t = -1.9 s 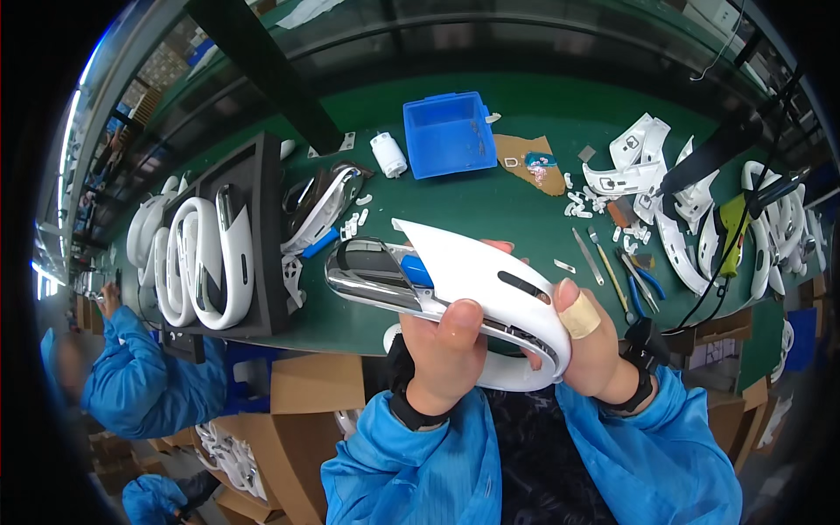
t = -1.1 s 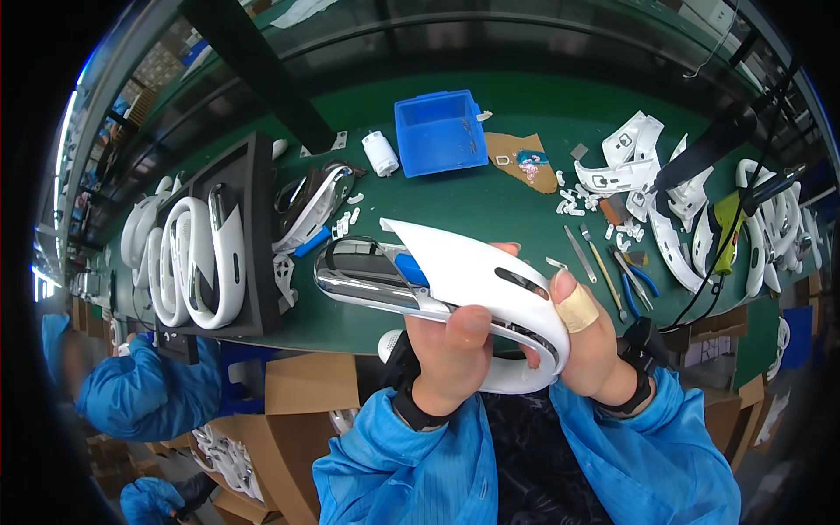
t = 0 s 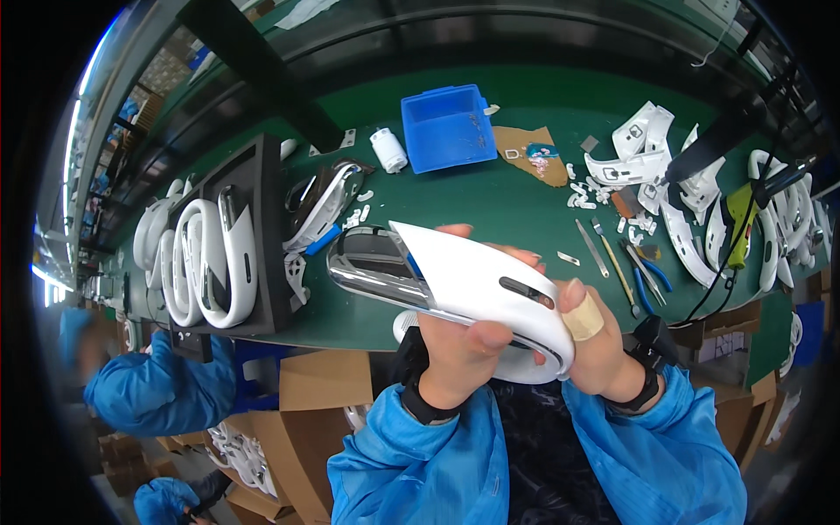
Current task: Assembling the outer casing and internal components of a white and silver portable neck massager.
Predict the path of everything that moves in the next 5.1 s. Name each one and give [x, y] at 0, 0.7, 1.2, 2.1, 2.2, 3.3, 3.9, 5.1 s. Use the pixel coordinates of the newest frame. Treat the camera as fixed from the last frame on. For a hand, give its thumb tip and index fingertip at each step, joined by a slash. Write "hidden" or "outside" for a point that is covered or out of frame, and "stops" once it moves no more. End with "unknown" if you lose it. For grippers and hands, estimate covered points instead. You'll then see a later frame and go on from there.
white and silver neck massager: [475, 289] [483, 257] [468, 279] [471, 268] [491, 245] [580, 212] [575, 209] [585, 202]
left hand: [495, 336]/[475, 224] [519, 263]/[506, 213] [477, 273]/[467, 224] [403, 287]/[435, 257] [415, 284]/[441, 264] [479, 328]/[444, 296] [448, 348]/[436, 336] [451, 300]/[419, 279]
right hand: [564, 275]/[522, 334] [581, 303]/[535, 259] [523, 364]/[524, 311] [505, 325]/[531, 292] [527, 300]/[538, 271] [586, 154]/[566, 174] [574, 147]/[556, 172] [583, 145]/[563, 160]

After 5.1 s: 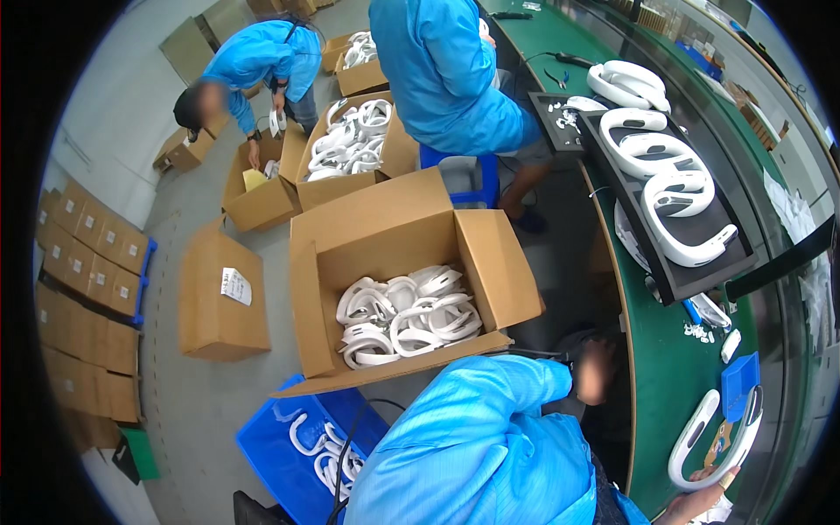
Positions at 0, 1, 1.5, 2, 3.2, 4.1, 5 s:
white and silver neck massager: [706, 480] [699, 480] [698, 482] [698, 481] [694, 483] stops
left hand: [603, 395]/[617, 365] [586, 391]/[594, 353] [585, 391]/[594, 351] unknown
right hand: [739, 469]/[726, 461] [730, 472]/[722, 458] [724, 473]/[723, 457] [724, 474]/[720, 457] [725, 476]/[711, 468] [720, 477]/[705, 473] [714, 479]/[712, 457]

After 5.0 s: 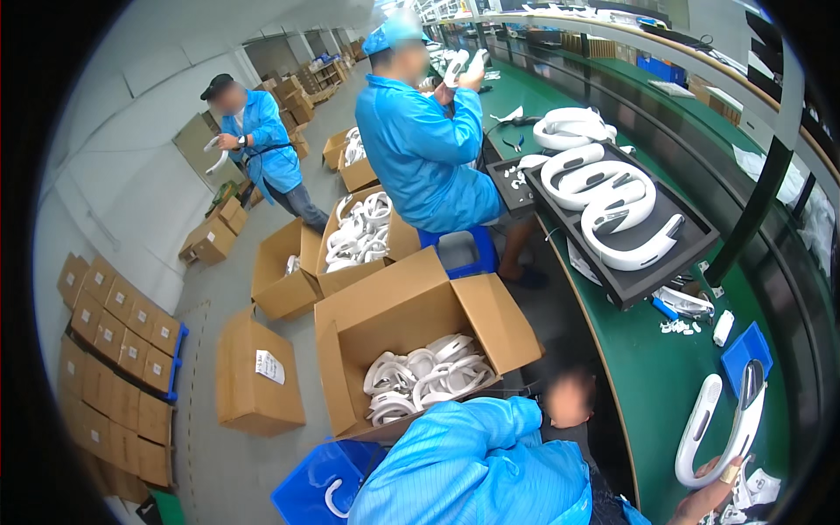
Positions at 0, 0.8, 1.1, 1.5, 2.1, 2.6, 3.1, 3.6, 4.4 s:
white and silver neck massager: [710, 475] [707, 460] [708, 464] [714, 426] [699, 426] [671, 450] [659, 454] [663, 449] [698, 445]
left hand: [590, 414]/[592, 376] [567, 418]/[572, 381] [614, 438]/[626, 425] [696, 421]/[709, 403] [709, 422]/[716, 411] [706, 413]/[704, 379] [692, 413]/[695, 385] [685, 426]/[694, 391] [727, 361]/[746, 388]
right hand: [735, 462]/[734, 443] [732, 458]/[715, 456] [722, 470]/[710, 464] [698, 466]/[691, 462] [677, 461]/[674, 458] [647, 454]/[660, 472] [639, 459]/[649, 478] [646, 453]/[661, 460] [689, 475]/[685, 463]

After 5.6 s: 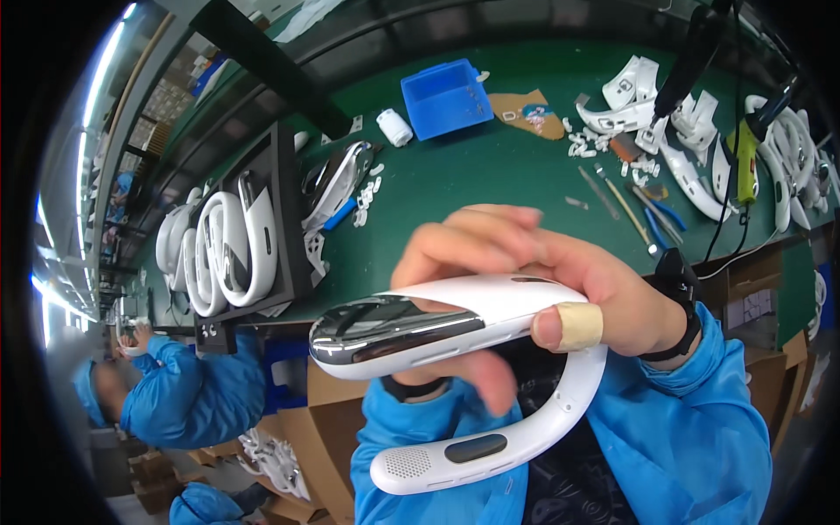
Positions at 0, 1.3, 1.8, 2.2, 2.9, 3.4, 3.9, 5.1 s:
white and silver neck massager: [499, 312] [535, 320] [511, 334] [505, 345] [503, 325] [483, 329] [490, 300] [509, 295]
left hand: [501, 410]/[490, 258] [502, 414]/[483, 324] [525, 389]/[493, 326] [529, 417]/[512, 334] [468, 409]/[457, 321] [457, 378]/[438, 317] [402, 396]/[391, 323] [397, 414]/[397, 237]
right hand: [542, 324]/[493, 265] [535, 344]/[522, 288] [536, 345]/[534, 297] [525, 364]/[517, 292] [514, 338]/[532, 282] [528, 328]/[539, 319] [504, 324]/[529, 279] [518, 241]/[498, 325]

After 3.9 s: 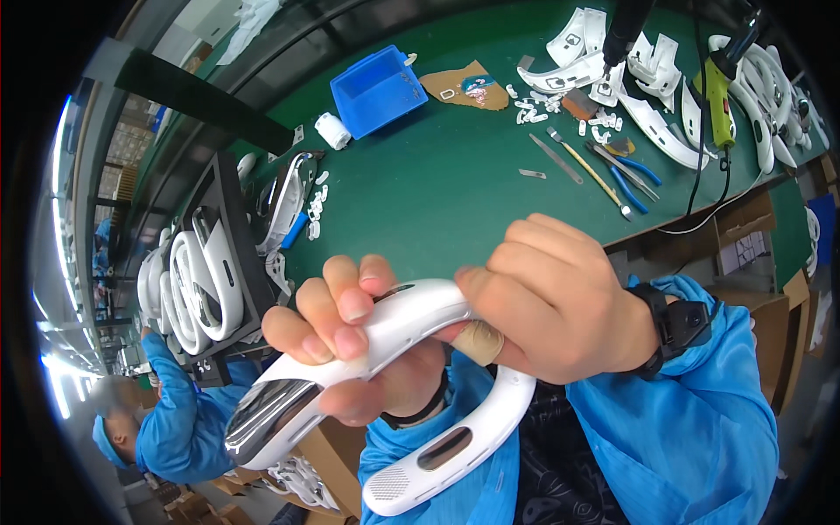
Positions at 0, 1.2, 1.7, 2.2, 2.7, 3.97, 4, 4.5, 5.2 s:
white and silver neck massager: [427, 315] [445, 308] [397, 266] [415, 293] [377, 311] [405, 341] [403, 342] [402, 348] [412, 127]
left hand: [335, 436]/[319, 359] [346, 446]/[302, 270] [188, 343]/[230, 209] [266, 287]/[279, 245] [244, 220]/[304, 149] [351, 290]/[328, 285] [352, 284]/[327, 283] [354, 269]/[329, 280] [365, 304]/[335, 217]
right hand: [458, 330]/[474, 280] [448, 243]/[449, 335] [477, 238]/[485, 283] [476, 230]/[482, 267] [486, 249]/[436, 211] [487, 369]/[451, 359] [480, 373]/[444, 374] [483, 357]/[434, 406] [548, 238]/[529, 123]

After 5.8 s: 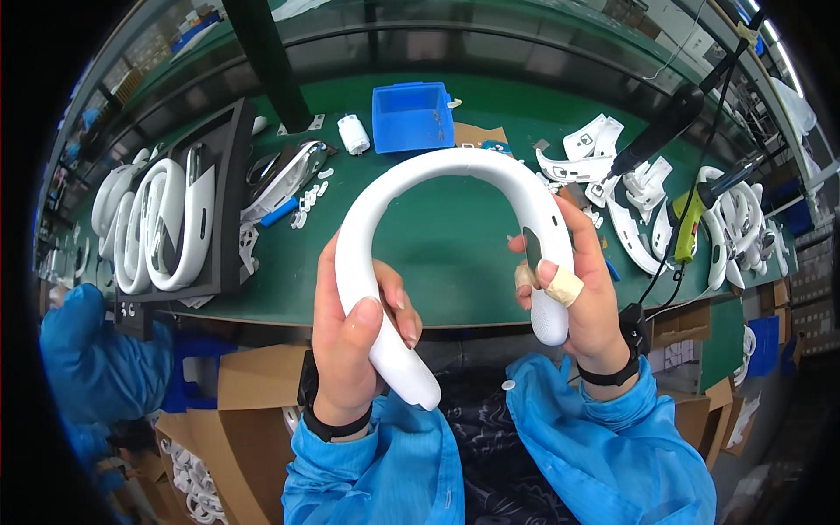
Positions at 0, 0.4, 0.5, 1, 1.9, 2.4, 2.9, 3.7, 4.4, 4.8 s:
white and silver neck massager: [453, 164] [454, 164] [453, 164] [455, 166] [464, 154] [475, 154] [488, 158] [392, 262] [373, 261] [384, 242]
left hand: [365, 298]/[363, 223] [373, 288]/[370, 219] [371, 281]/[378, 223] [321, 252]/[383, 242] [336, 301]/[399, 214] [329, 332]/[374, 220] [353, 343]/[401, 233] [526, 359]/[483, 213] [503, 357]/[478, 237] [431, 320]/[378, 202]
right hand: [541, 267]/[544, 198] [547, 270]/[553, 200] [548, 271]/[552, 202] [566, 246]/[544, 203] [541, 283]/[541, 205] [542, 300]/[546, 206] [542, 296]/[545, 209] [496, 361]/[501, 250] [490, 362]/[487, 261] [500, 345]/[489, 257]

